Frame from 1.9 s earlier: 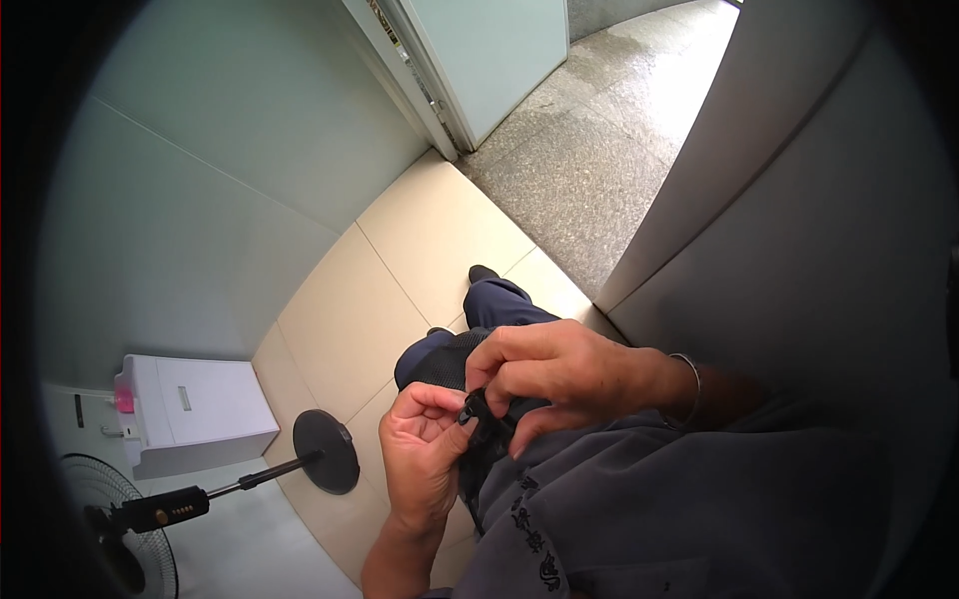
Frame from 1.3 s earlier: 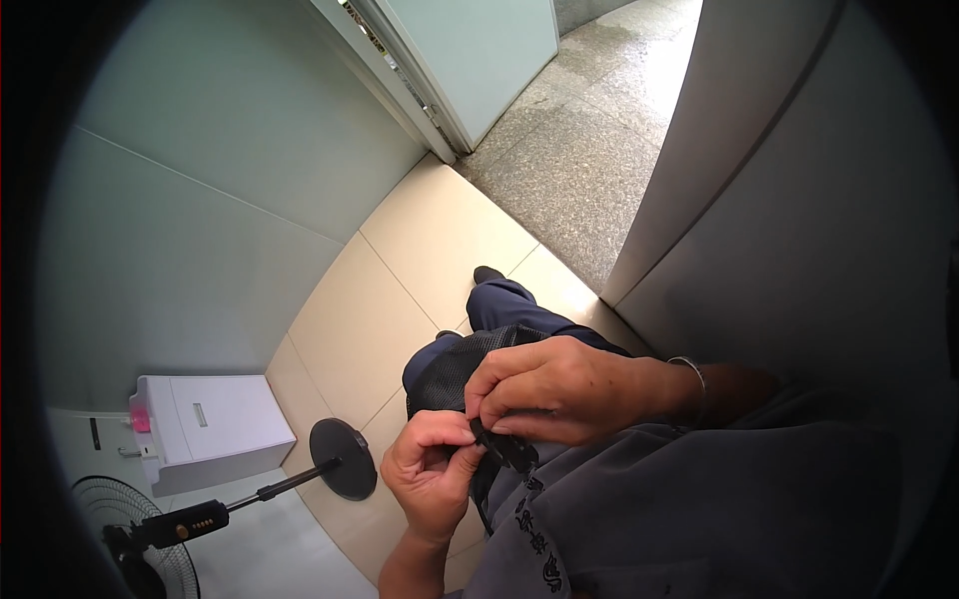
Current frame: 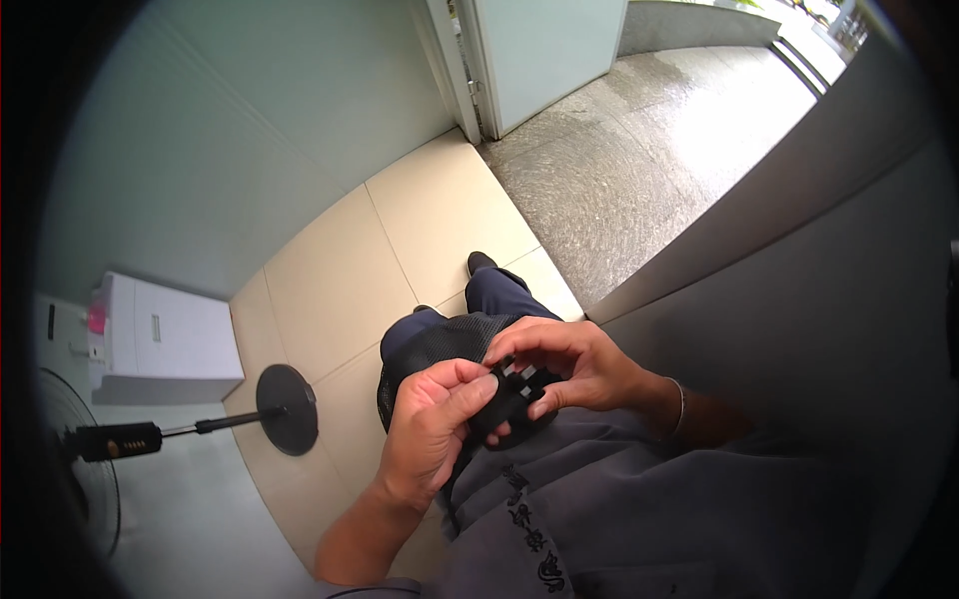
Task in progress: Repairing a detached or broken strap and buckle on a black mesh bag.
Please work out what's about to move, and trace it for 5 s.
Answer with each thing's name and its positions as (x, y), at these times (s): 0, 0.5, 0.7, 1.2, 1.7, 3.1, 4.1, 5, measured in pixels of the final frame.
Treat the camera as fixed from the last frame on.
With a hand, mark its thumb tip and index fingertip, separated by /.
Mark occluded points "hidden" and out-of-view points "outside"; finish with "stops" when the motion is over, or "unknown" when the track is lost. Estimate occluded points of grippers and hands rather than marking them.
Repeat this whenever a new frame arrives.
black plastic buckle: (524, 385) (523, 375) (519, 386) (520, 373) (517, 382) (523, 410) (479, 433) (476, 433)
black webbing strap: (496, 410) (495, 419) (494, 420) (493, 402) (486, 402) (500, 432) (465, 451) (446, 426)
left hand: (491, 382)/(496, 378) (487, 379)/(487, 381) (491, 381)/(488, 384) (507, 397)/(500, 373) (506, 395)/(483, 366) (500, 398)/(499, 397) (467, 419)/(445, 382) (508, 473)/(455, 394)
right hand: (533, 423)/(495, 359) (548, 419)/(496, 350) (540, 424)/(500, 356) (543, 426)/(503, 345) (524, 425)/(505, 351) (536, 438)/(512, 372) (512, 471)/(514, 405) (535, 461)/(535, 388)

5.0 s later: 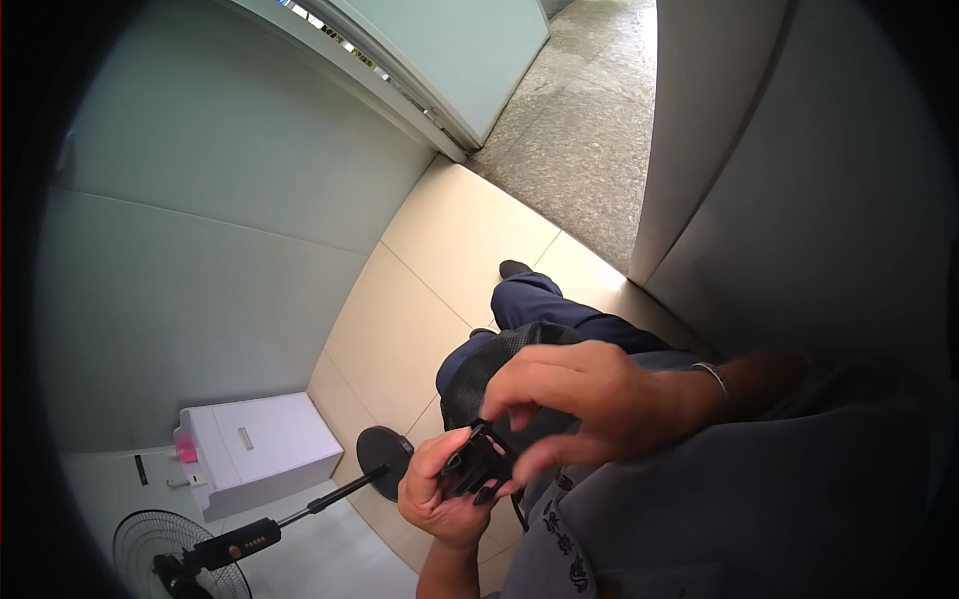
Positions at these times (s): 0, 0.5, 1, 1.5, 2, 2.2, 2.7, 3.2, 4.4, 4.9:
black plastic buckle: (479, 464) (496, 454) (489, 454) (500, 458) (494, 440) (497, 437) (495, 420) (572, 173) hidden (476, 194)
black webbing strap: (462, 461) (490, 436) (485, 433) (486, 431) (492, 423) (493, 422) (507, 359) (554, 276) (568, 16) (418, 107)
left hand: (531, 486)/(462, 433) (516, 443)/(477, 429) (521, 447)/(467, 428) (522, 445)/(476, 433) (518, 430)/(480, 404) (521, 426)/(485, 400) (531, 406)/(480, 384) (547, 397)/(540, 369) (553, 300)/(567, 283) (401, 282)/(452, 221)
right hand: (529, 479)/(508, 417) (511, 433)/(516, 415) (517, 432)/(510, 417) (513, 430)/(513, 418) (519, 415)/(521, 402) (518, 407)/(516, 398) (517, 341)/(504, 341) (605, 74)/(590, 78) unknown

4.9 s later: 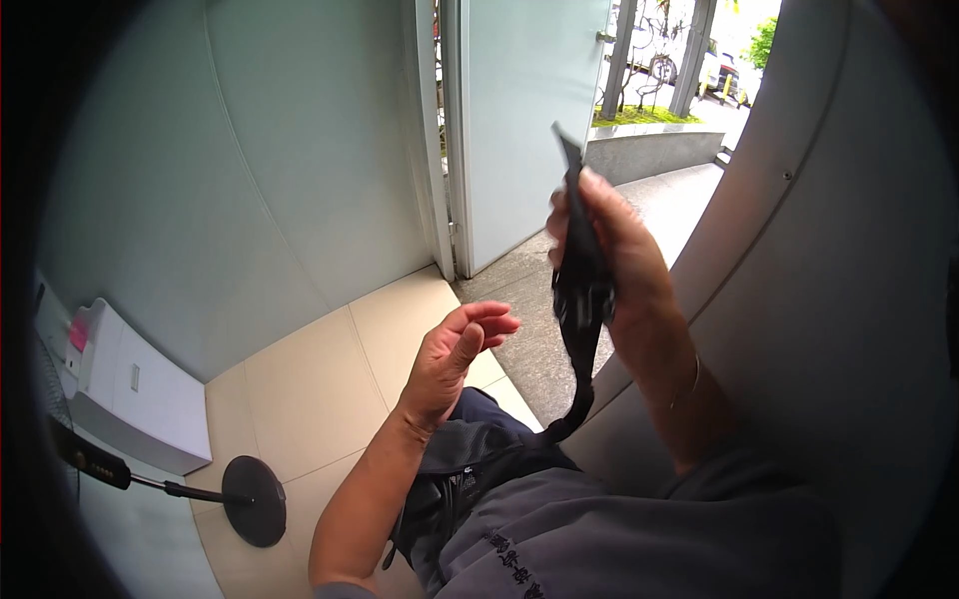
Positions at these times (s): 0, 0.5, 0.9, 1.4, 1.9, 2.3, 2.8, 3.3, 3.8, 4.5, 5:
black plastic buckle: (581, 302) (534, 396) (548, 388) (525, 402) (488, 404) (483, 402) (495, 399) (494, 399) (493, 404) (499, 410) (539, 387)
black webbing strap: (580, 255) (533, 311) (564, 300) (574, 362) (533, 418) (523, 416) (523, 416) (523, 411) (518, 409) (495, 419) (460, 382)
left hand: (479, 331)/(507, 315) (451, 352)/(572, 369) (481, 384)/(546, 350) (509, 424)/(533, 363) (497, 447)/(505, 364) (498, 446)/(495, 364) (516, 449)/(493, 382) (514, 448)/(482, 392) (498, 442)/(480, 404) (479, 411)/(475, 408) (400, 359)/(405, 367)
right hand: (590, 173)/(571, 187) (549, 254)/(530, 271) (580, 266)/(558, 283) (645, 272)/(605, 282) (543, 394)/(549, 415) (525, 394)/(550, 418) (519, 395)/(529, 410) (512, 403)/(511, 380) (496, 445)/(492, 386) (494, 448)/(490, 385) (521, 412)/(534, 361)

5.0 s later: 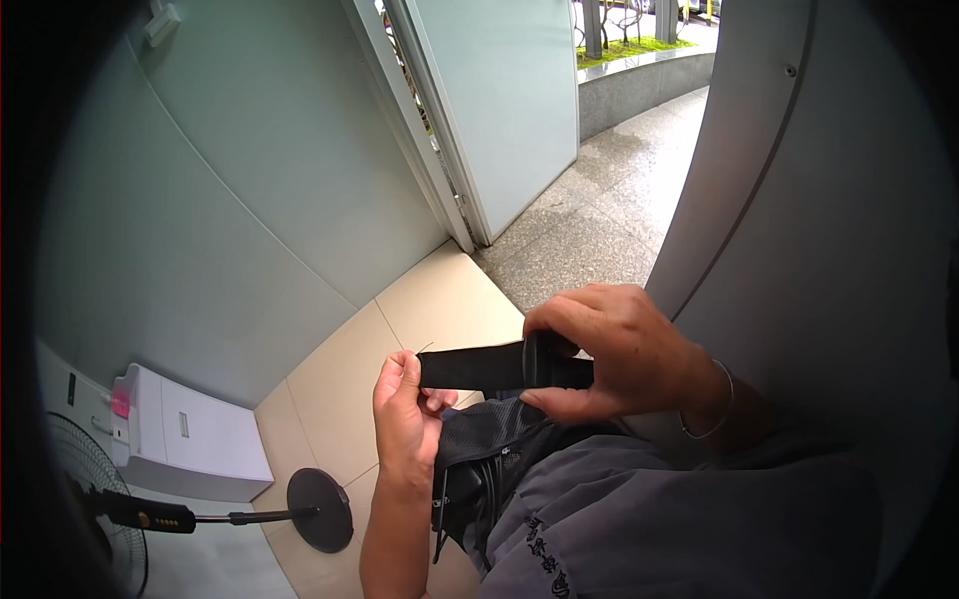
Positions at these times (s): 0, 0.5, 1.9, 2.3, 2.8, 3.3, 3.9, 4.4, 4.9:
black plastic buckle: (551, 364) (497, 361) (518, 382) (527, 399) (525, 401) (507, 396) (513, 401) (514, 404) (515, 431)
black webbing strap: (472, 368) (483, 395) (497, 436) (506, 447) (509, 442) (500, 434) (506, 434) (483, 423) (561, 364)
left hand: (412, 353)/(419, 359) (530, 390)/(483, 332) (483, 392)/(503, 382) (504, 412)/(514, 400) (499, 403)/(516, 406) (494, 400)/(497, 401) (502, 412)/(502, 410) (500, 416)/(482, 404) (506, 441)/(500, 422)
right hand: (537, 394)/(541, 336) (509, 362)/(492, 319) (516, 342)/(512, 352) (537, 353)/(518, 361) (533, 360)/(511, 373) (526, 419)/(510, 384) (537, 405)/(512, 373) (537, 416)/(515, 377) (539, 430)/(538, 410)

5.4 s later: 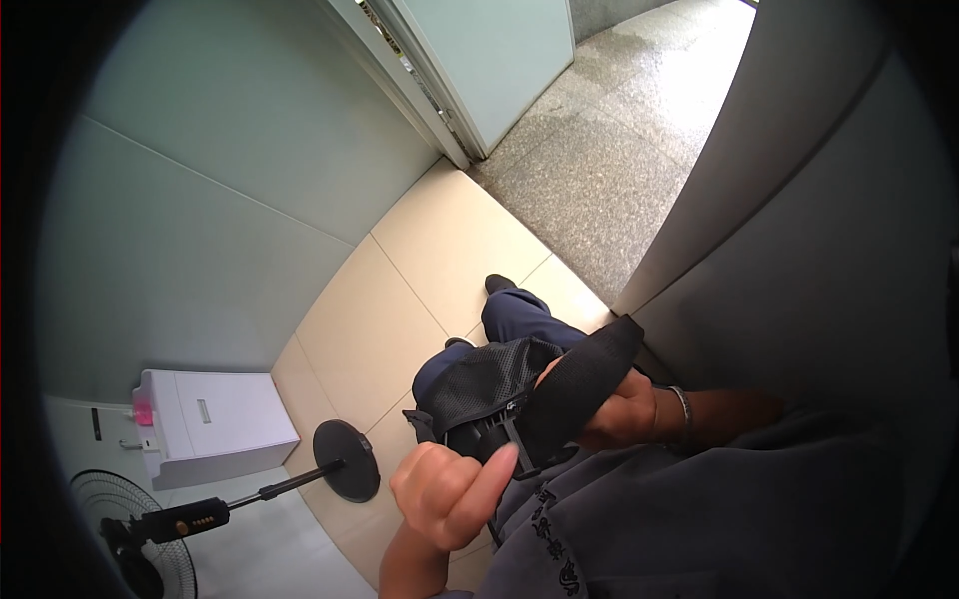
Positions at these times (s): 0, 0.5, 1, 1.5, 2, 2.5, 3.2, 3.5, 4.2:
black plastic buckle: (499, 434) (501, 338) (506, 108) (753, 215) (723, 192) (653, 221) (569, 196) (570, 163) (507, 166)
black webbing strap: (577, 386) (450, 422) (404, 283) (600, 279) (616, 338) (596, 371) (568, 348) (571, 304) (523, 297)
left hand: (496, 458)/(499, 454) (440, 327)/(461, 323) (382, 288)/(413, 303) (542, 287)/(543, 294) (589, 286)/(576, 253) (639, 306)/(641, 250) (553, 289)/(518, 187) (568, 325)/(585, 307) (538, 377)/(541, 360)
right hand: (543, 416)/(532, 405) (492, 415)/(443, 314) (397, 307)/(398, 123) (698, 286)/(745, 222) (656, 229)/(713, 213) (574, 220)/(671, 225) (585, 269)/(545, 221) (573, 190)/(562, 185) (491, 156)/(499, 167)

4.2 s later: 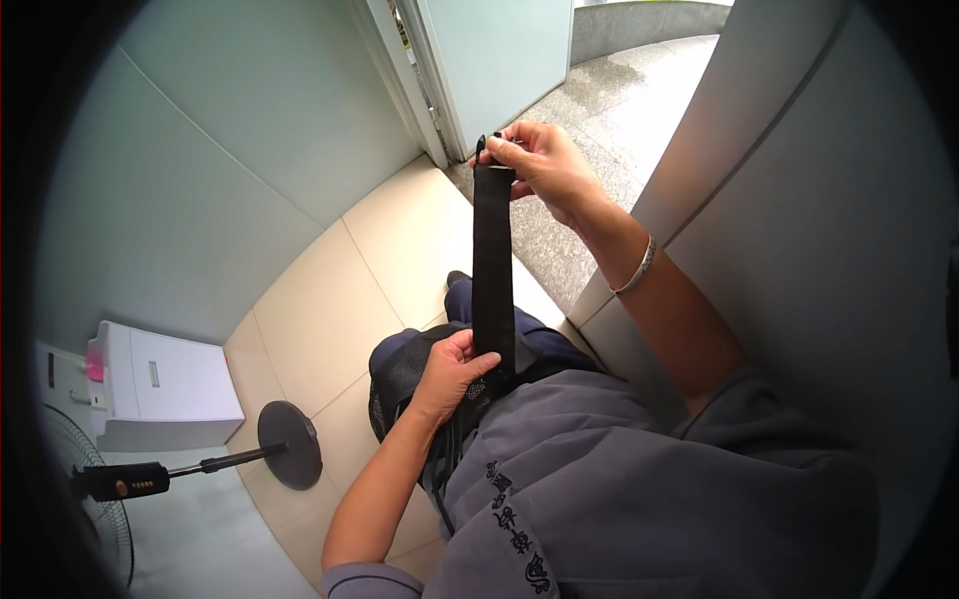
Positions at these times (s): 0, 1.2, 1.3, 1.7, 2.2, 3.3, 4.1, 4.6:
black plastic buckle: (496, 153) (630, 358) (630, 358) (630, 358) (630, 358) (630, 358) hidden hidden
black webbing strap: (493, 270) (550, 352) (547, 354) (521, 345) (560, 347) (543, 358) (534, 333) (530, 331)
black mesh bag: (420, 392) (442, 374) (442, 374) (436, 370) (437, 364) (441, 364) (431, 358) (428, 358)
left hand: (497, 352)/(501, 338) (530, 363)/(538, 375) (529, 354)/(542, 366) (548, 358)/(546, 341) (531, 346)/(540, 327) (535, 361)/(529, 360) (526, 333)/(523, 345) (524, 335)/(518, 348)
right hand: (487, 138)/(491, 150) (560, 369)/(555, 373) (559, 373)/(554, 375) (557, 346)/(560, 334) (592, 317)/(585, 325) (551, 359)/(548, 363) (542, 330)/(533, 333) (546, 330)/(550, 322)

